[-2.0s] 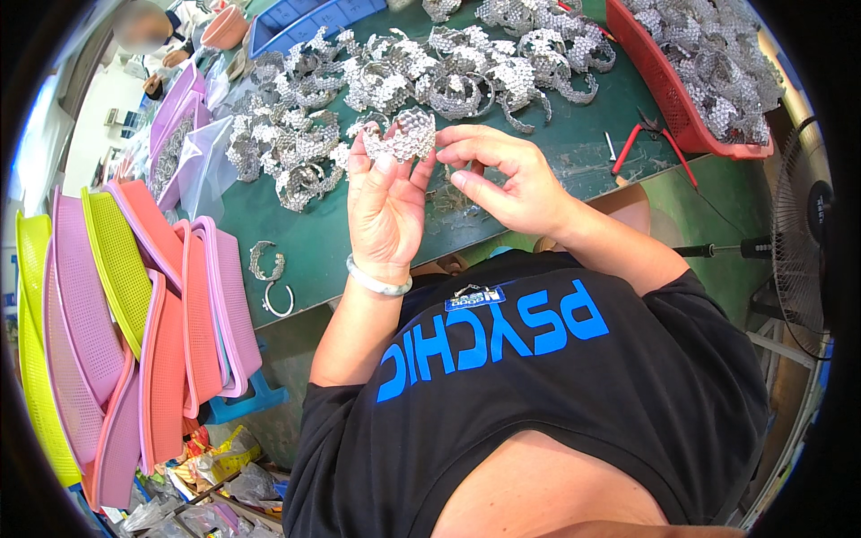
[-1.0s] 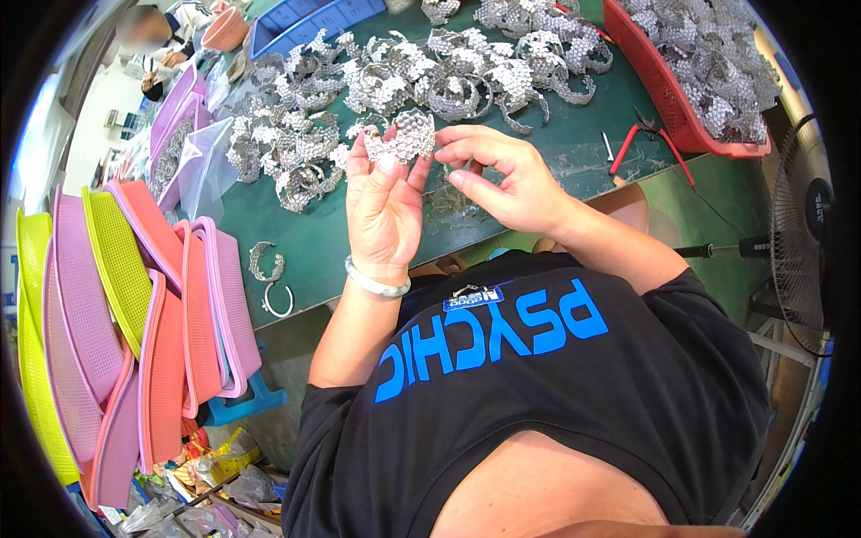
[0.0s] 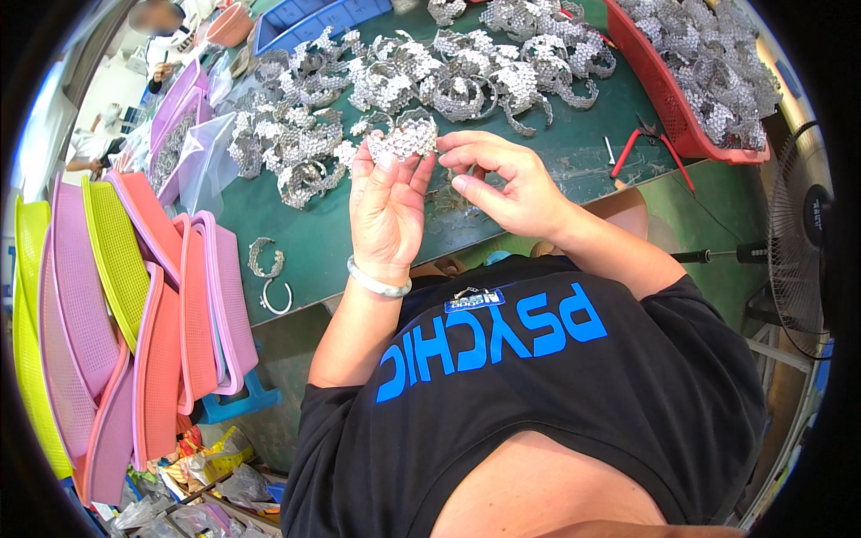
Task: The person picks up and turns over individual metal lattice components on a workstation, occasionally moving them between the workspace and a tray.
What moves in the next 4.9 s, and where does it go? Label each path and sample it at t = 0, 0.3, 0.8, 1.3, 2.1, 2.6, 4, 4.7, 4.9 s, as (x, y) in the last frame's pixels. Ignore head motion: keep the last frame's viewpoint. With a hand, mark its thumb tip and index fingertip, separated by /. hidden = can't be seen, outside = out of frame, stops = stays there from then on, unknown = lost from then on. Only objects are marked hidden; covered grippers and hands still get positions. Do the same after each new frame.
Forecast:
silver lattice cuff bracelet: (402, 141) (402, 144) (402, 149) (407, 153) (420, 165) (423, 172) (395, 161) stops
left hand: (385, 158)/(376, 133) (402, 161)/(365, 136) (431, 173)/(346, 141) (433, 177)/(361, 140) (406, 173)/(387, 150) (409, 177)/(395, 156) (377, 176)/(367, 153) (386, 180)/(360, 152) (389, 181)/(361, 152)
right hand: (460, 181)/(446, 162) (461, 180)/(447, 150) (458, 176)/(445, 132) (462, 165)/(446, 123) (440, 150)/(425, 129) (437, 157)/(417, 133) (439, 150)/(422, 111) (417, 171)/(406, 110) (418, 170)/(407, 110)

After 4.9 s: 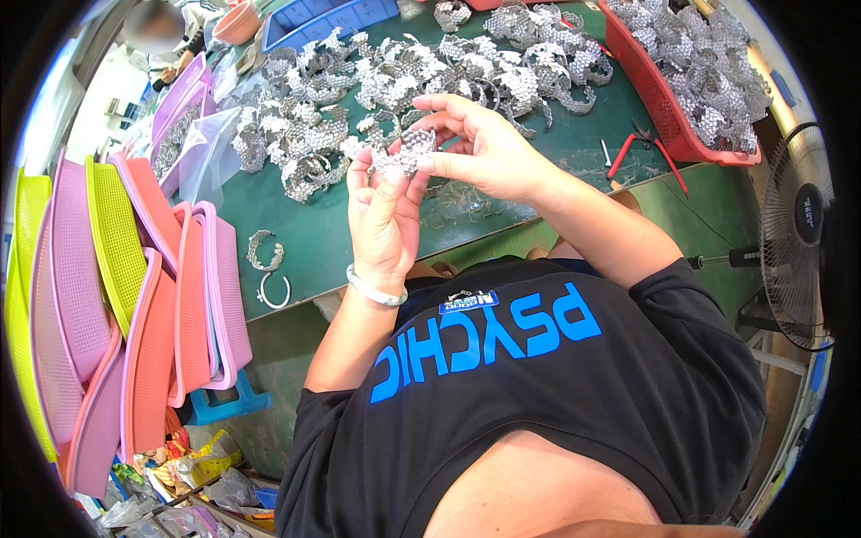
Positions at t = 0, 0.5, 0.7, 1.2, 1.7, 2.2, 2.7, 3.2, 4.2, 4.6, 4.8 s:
silver lattice cuff bracelet: (404, 152) (404, 153) (406, 150) (404, 139) (402, 114) outside outside hidden hidden hidden hidden
silver lattice cuff bracelet: hidden hidden hidden hidden (429, 172) (429, 172) (429, 172) (429, 172) (429, 172) (442, 159) (452, 150)
left hand: (396, 173)/(368, 146) (396, 173)/(369, 148) (398, 175)/(369, 144) (397, 181)/(367, 143) (406, 231)/(385, 202) (418, 239)/(401, 212) (418, 238)/(405, 211) (417, 236)/(406, 213) (425, 207)/(419, 179) (427, 182)/(424, 174) (435, 173)/(428, 155)
right hand: (424, 163)/(415, 106) (426, 165)/(414, 110) (426, 166)/(416, 104) (432, 165)/(421, 89) (423, 130)/(417, 66) outside outside (407, 97)/(378, 74) (437, 124)/(410, 98) (469, 181)/(455, 129) (462, 174)/(457, 113)

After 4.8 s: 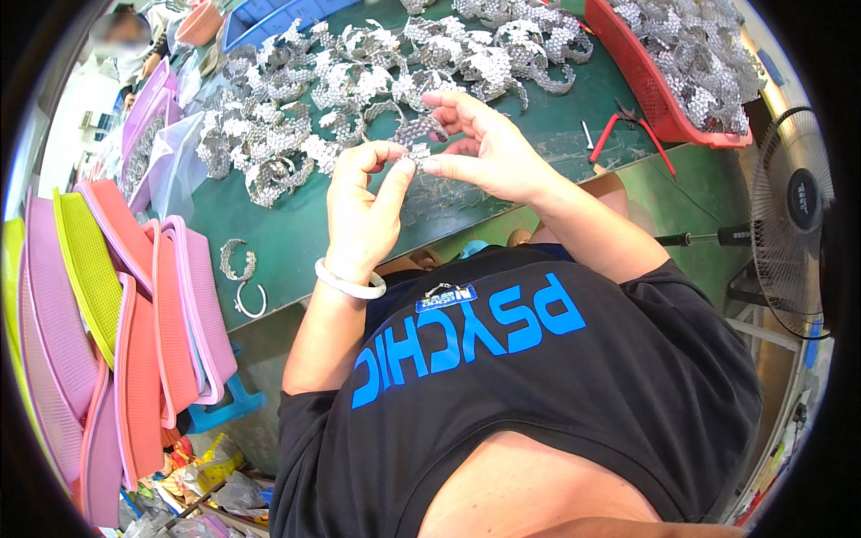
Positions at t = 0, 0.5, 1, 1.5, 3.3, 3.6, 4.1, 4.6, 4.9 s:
silver lattice cuff bracelet: (420, 141) (420, 136) (421, 137) (420, 137) (399, 146) (398, 145) (406, 134) (416, 134) (417, 138)
left hand: (402, 167)/(395, 148) (407, 163)/(388, 130) (401, 157)/(411, 138) (401, 155)/(413, 136) (409, 155)/(375, 147) (414, 156)/(373, 147) (426, 153)/(373, 134) (433, 172)/(372, 131) (403, 162)/(375, 126)
right hand: (431, 167)/(423, 102) (443, 146)/(432, 93) (443, 147)/(433, 95) (443, 148)/(433, 98) (434, 161)/(432, 102) (435, 160)/(433, 102) (417, 160)/(438, 87) (434, 149)/(443, 85) (440, 153)/(439, 86)

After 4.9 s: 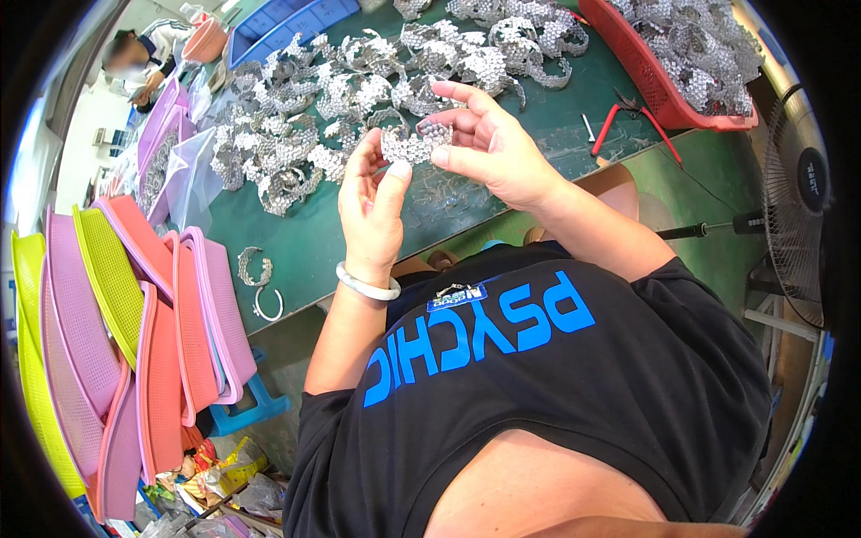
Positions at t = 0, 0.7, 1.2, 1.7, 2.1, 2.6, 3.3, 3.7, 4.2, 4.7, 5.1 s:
silver lattice cuff bracelet: (414, 143) (404, 149) (405, 149) (409, 147) (413, 144) (412, 144) (404, 141) outside hidden hidden hidden
silver lattice cuff bracelet: (385, 124) (385, 124) (385, 124) (385, 124) (385, 124) (385, 124) (385, 124) (385, 124) (385, 124) (386, 133) (380, 165)
left hand: (403, 167)/(376, 134) (416, 166)/(380, 141) (421, 169)/(378, 143) (421, 172)/(386, 138) (423, 176)/(389, 127) (422, 176)/(386, 131) (412, 193)/(365, 152) (419, 222)/(387, 188) (416, 226)/(388, 193) (409, 222)/(387, 196) (397, 204)/(350, 173)
right hand: (436, 156)/(433, 90) (439, 156)/(420, 107) (435, 157)/(422, 106) (431, 163)/(426, 102) (435, 169)/(434, 90) (431, 169)/(431, 91) (423, 152)/(415, 90) outside (368, 67)/(352, 44) (413, 152)/(380, 133) (415, 161)/(378, 134)

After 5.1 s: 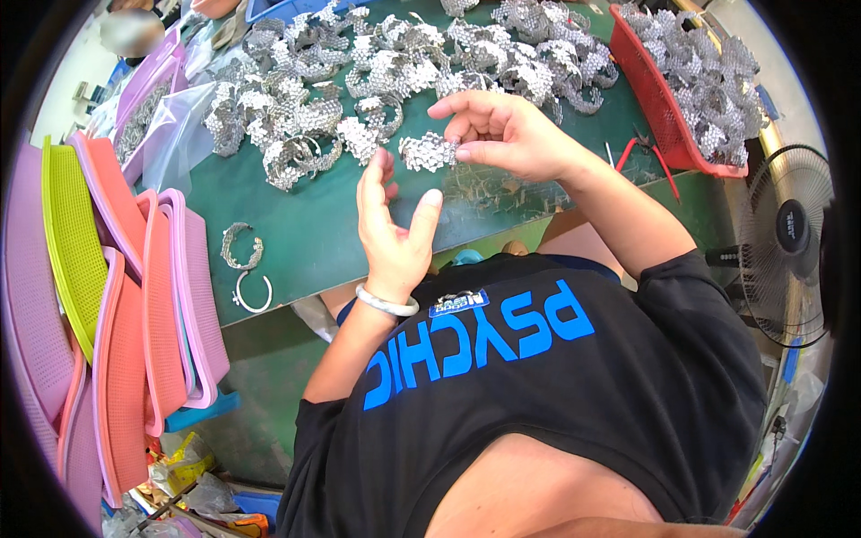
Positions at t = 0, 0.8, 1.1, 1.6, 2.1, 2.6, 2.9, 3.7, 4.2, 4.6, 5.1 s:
silver lattice cuff bracelet: (428, 151) (445, 142) (460, 138) (465, 131) (463, 128) (452, 130) (451, 127) (461, 128) (464, 127) (468, 129) (473, 130)
left hand: (432, 195)/(383, 154) (459, 164)/(409, 117) (445, 146)/(416, 117) (434, 138)/(428, 114) (415, 136)/(419, 120) (391, 139)/(418, 124) (389, 140)/(402, 120) (417, 144)/(407, 125) (426, 143)/(410, 124) (430, 144)/(414, 125) (445, 148)/(430, 123)
right hand: (463, 155)/(431, 117) (504, 155)/(478, 87) (490, 160)/(476, 97) (494, 153)/(497, 88) (499, 155)/(509, 89) (504, 164)/(514, 98) (503, 163)/(510, 101) (502, 159)/(501, 101) stops

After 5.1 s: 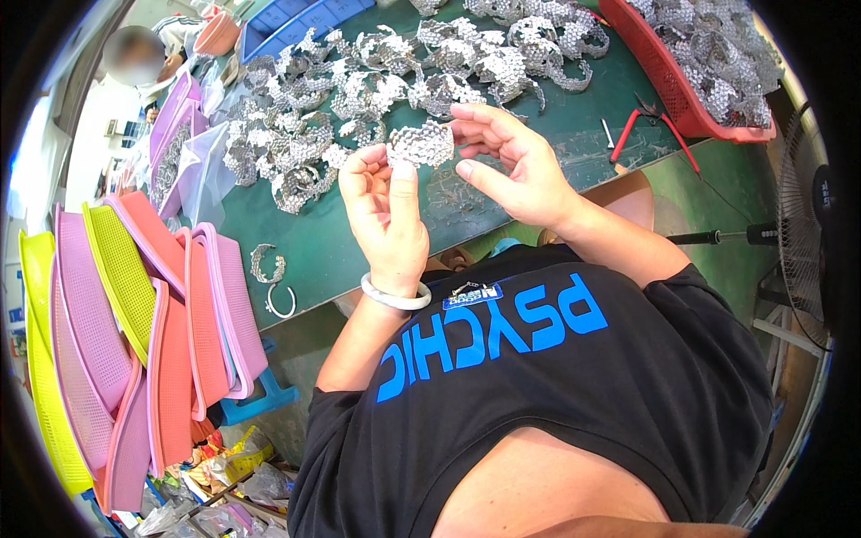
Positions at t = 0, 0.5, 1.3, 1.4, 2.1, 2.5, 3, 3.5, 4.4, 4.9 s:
silver lattice cuff bracelet: (421, 144) (422, 135) (413, 87) (404, 66) hidden hidden hidden hidden hidden hidden
silver lattice cuff bracelet: hidden hidden hidden hidden (394, 89) (394, 89) (377, 83) (455, 202) stops
silver lattice cuff bracelet: hidden hidden hidden hidden hidden hidden (359, 60) (381, 59) (441, 131) (439, 133)
left hand: (399, 167)/(382, 146) (414, 173)/(385, 148) (399, 180)/(377, 147) (396, 184)/(375, 152) (389, 223)/(381, 200) (388, 226)/(381, 206) (398, 226)/(392, 204) (405, 217)/(395, 193) (430, 167)/(438, 158) (444, 160)/(442, 158)
right hand: (463, 168)/(453, 110) (449, 174)/(452, 96) (427, 97)/(418, 52) (417, 68)/(411, 28) (364, 59)/(343, 44) (374, 82)/(343, 70) (374, 64)/(358, 49) (401, 73)/(395, 61) (461, 92)/(424, 90) (468, 101)/(435, 101)

